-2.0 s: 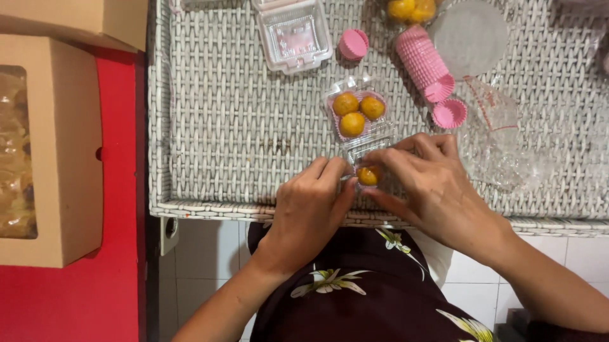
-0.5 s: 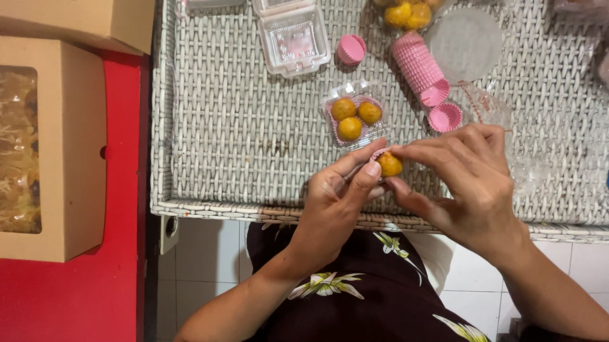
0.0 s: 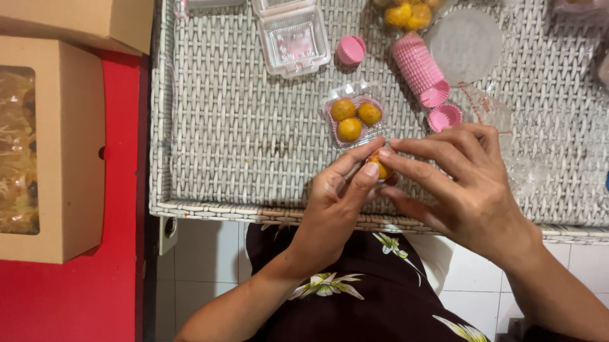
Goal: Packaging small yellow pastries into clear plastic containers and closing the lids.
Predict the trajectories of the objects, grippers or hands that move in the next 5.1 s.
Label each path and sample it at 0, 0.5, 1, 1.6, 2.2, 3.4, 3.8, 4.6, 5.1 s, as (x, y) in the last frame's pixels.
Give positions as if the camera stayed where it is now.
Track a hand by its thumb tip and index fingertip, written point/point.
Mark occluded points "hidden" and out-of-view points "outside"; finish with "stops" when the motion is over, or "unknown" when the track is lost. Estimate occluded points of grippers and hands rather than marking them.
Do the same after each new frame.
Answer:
clear hinged clamshell container: (360, 138) (360, 138) (360, 138) (369, 144) (370, 145) (368, 148) (368, 148) (372, 146) (376, 150)
yellow pastry in pink paper cup: (380, 167) (385, 178) (405, 165) (400, 147) (400, 146) (423, 153) (421, 153) (416, 151) (410, 144)
yellow pastry in pink paper cup: (369, 113) (369, 113) (369, 113) (375, 111) (371, 111) (373, 121) (375, 121) (374, 106) (397, 92)
left hand: (374, 167)/(386, 138) (387, 179)/(400, 152) (362, 129)/(371, 89) (370, 120)/(368, 96) (370, 122)/(365, 97) (373, 130)/(371, 111) (374, 130)/(371, 119) (383, 116)/(384, 105) (403, 93)/(405, 79)
right hand: (381, 191)/(387, 154) (389, 191)/(393, 175) (402, 182)/(417, 161) (398, 164)/(410, 141) (397, 159)/(409, 140) (419, 167)/(431, 148) (418, 166)/(430, 145) (412, 163)/(424, 146) (405, 158)/(427, 121)

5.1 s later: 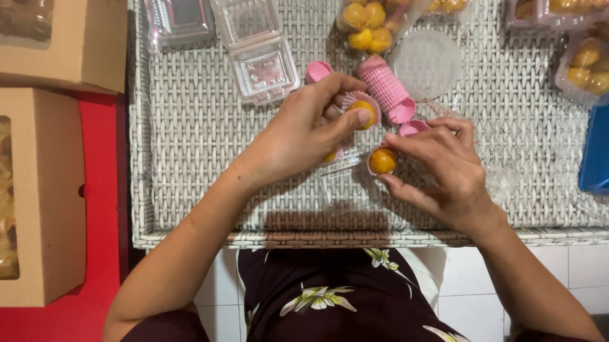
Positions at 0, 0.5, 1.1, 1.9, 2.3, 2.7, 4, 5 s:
yellow pastry in pink paper cup: (383, 161) (381, 160) (382, 162) (383, 161) (377, 160) (376, 160) (349, 147) (347, 151)
yellow pastry in pink paper cup: (362, 114) (365, 132) (361, 133) (366, 130) (361, 125) (356, 128) (339, 122) (345, 133)
left hand: (367, 115)/(370, 101) (368, 136)/(379, 127) (365, 160)/(374, 119) (363, 132)/(374, 122) (356, 131)/(369, 114) (368, 156)/(368, 110) (343, 139)/(345, 124) (332, 134)/(347, 109)
right hand: (380, 174)/(394, 139) (377, 163)/(377, 140) (379, 155)/(376, 144) (378, 169)/(383, 143) (373, 169)/(375, 141) (373, 170)/(373, 140) (356, 163)/(347, 139) (353, 149)/(353, 125)

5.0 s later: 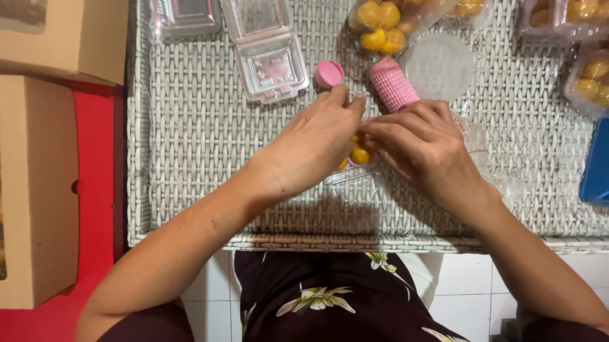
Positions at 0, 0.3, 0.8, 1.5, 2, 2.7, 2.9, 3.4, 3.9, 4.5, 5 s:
clear hinged clamshell container: (352, 173) (352, 172) (346, 172) (361, 179) (363, 194) (359, 188) (356, 190) (356, 193) (358, 192) (365, 191) (364, 191)
yellow pastry in pink paper cup: (360, 154) (360, 154) (360, 154) (363, 161) (366, 174) (369, 175) (366, 176) (363, 175) (366, 175) (372, 171) (370, 171)
yellow pastry in pink paper cup: (357, 136) (351, 129) (348, 131) (349, 144) (351, 157) (350, 175) (347, 176) (346, 180) (346, 180) (353, 178) (353, 180)
left hand: (344, 136)/(359, 111) (338, 145)/(346, 122) (321, 120)/(313, 121) (318, 144)/(311, 154) (328, 155)/(327, 161) (333, 175)/(337, 185) (332, 181)/(336, 182) (339, 188)/(339, 194) (333, 184)/(321, 168) (324, 178)/(338, 187) (337, 189)/(340, 191)
right hand: (364, 152)/(366, 128) (353, 144)/(351, 123) (350, 143)/(350, 125) (411, 205)/(413, 205) (432, 214)/(413, 182) (370, 201)/(368, 166) (368, 199)/(363, 167) (368, 199)/(365, 171) (379, 203)/(375, 175) (371, 220)/(378, 161) (373, 221)/(376, 164)

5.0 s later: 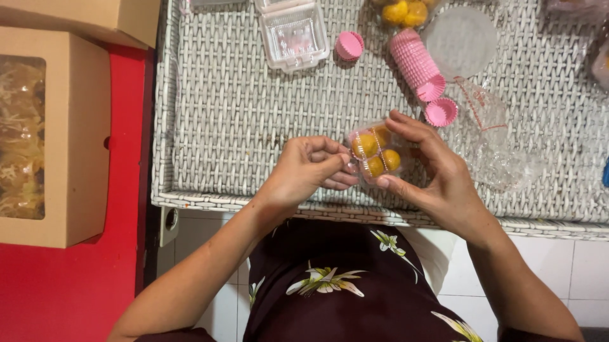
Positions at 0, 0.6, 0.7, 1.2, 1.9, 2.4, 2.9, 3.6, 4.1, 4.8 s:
clear hinged clamshell container: (375, 152) (374, 151) (375, 151) (375, 151) (390, 146) (389, 138) (384, 138) (353, 150) (352, 144) (354, 139)
yellow pastry in pink paper cup: (382, 136) (381, 136) (380, 136) (382, 135) (376, 134) (371, 127) (367, 125) (339, 137) (340, 127) (342, 124)
yellow pastry in pink paper cup: (364, 145) (363, 145) (363, 144) (364, 145) (357, 143) (354, 138) (350, 138) (317, 142) (319, 131) (321, 126)
closed clear box of four pastries: (602, 65) (602, 65) (602, 65) (602, 65) (602, 65) (602, 65) (602, 65) (602, 65) outside outside
left hand: (348, 156)/(351, 159) (353, 155)/(351, 158) (354, 155)/(351, 161) (350, 155)/(350, 159) (342, 153)/(343, 154) (340, 145)/(340, 150) (334, 147)/(332, 149) (302, 145)/(302, 149) (304, 131)/(306, 135) (307, 125)/(309, 131)
right hand: (382, 182)/(388, 126) (382, 183)/(388, 125) (379, 186)/(386, 126) (382, 183)/(389, 125) (436, 166)/(435, 118) (462, 139)/(446, 110) (434, 141)/(447, 104) (555, 118)/(570, 102) outside (574, 110)/(593, 112)

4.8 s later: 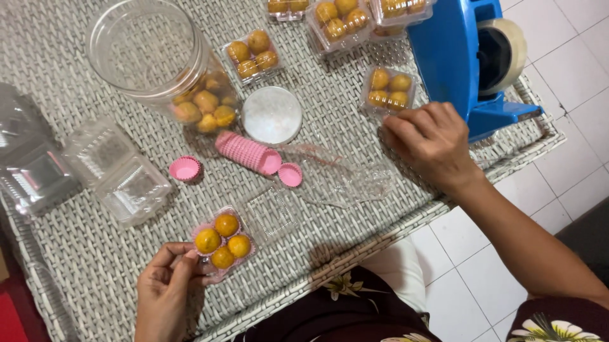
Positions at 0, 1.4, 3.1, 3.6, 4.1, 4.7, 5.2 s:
clear hinged clamshell container: (245, 230) (249, 229) (247, 209) (269, 193) (226, 226) (234, 235) (235, 237)
yellow pastry in pink paper cup: (226, 225) (229, 225) (231, 202) (261, 178) (243, 200) hidden hidden
yellow pastry in pink paper cup: (207, 240) (209, 241) (211, 215) (228, 196) (209, 223) (214, 236) (216, 238)
closed clear box of four pastries: (389, 92) (382, 102) stops
left hand: (192, 250)/(198, 251) (193, 250)/(199, 251) (199, 225)/(199, 234) (216, 209)/(219, 206) (201, 245)/(202, 232) (207, 248)/(213, 244) (206, 250)/(214, 244)
right hand: (380, 125)/(390, 122) (411, 43)/(420, 40) unknown

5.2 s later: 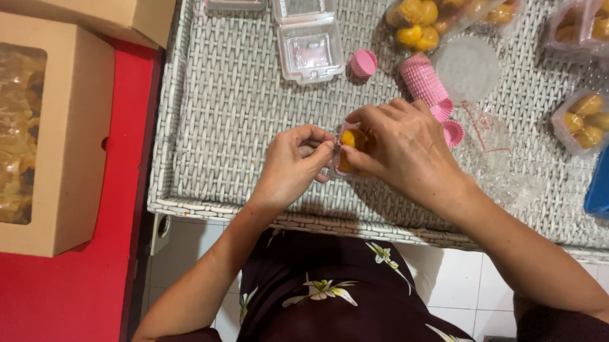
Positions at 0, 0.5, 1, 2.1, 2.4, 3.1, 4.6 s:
clear hinged clamshell container: (354, 152) (366, 158) (368, 156) (377, 157) (377, 157) (388, 155) (383, 144)
yellow pastry in pink paper cup: (352, 140) (416, 137) (397, 158) (396, 168) (397, 168) (408, 154) (398, 145)
left hand: (332, 145)/(337, 144) (320, 135)/(326, 138) (324, 129)/(331, 131) (372, 180)/(377, 178) (383, 161)/(387, 150) (389, 161)/(385, 146) (386, 147)/(387, 148)
right hand: (344, 155)/(355, 125) (415, 157)/(421, 126) (393, 161)/(402, 139) (400, 180)/(414, 157) (394, 181)/(407, 152) (399, 165)/(428, 139) (395, 160)/(408, 135)

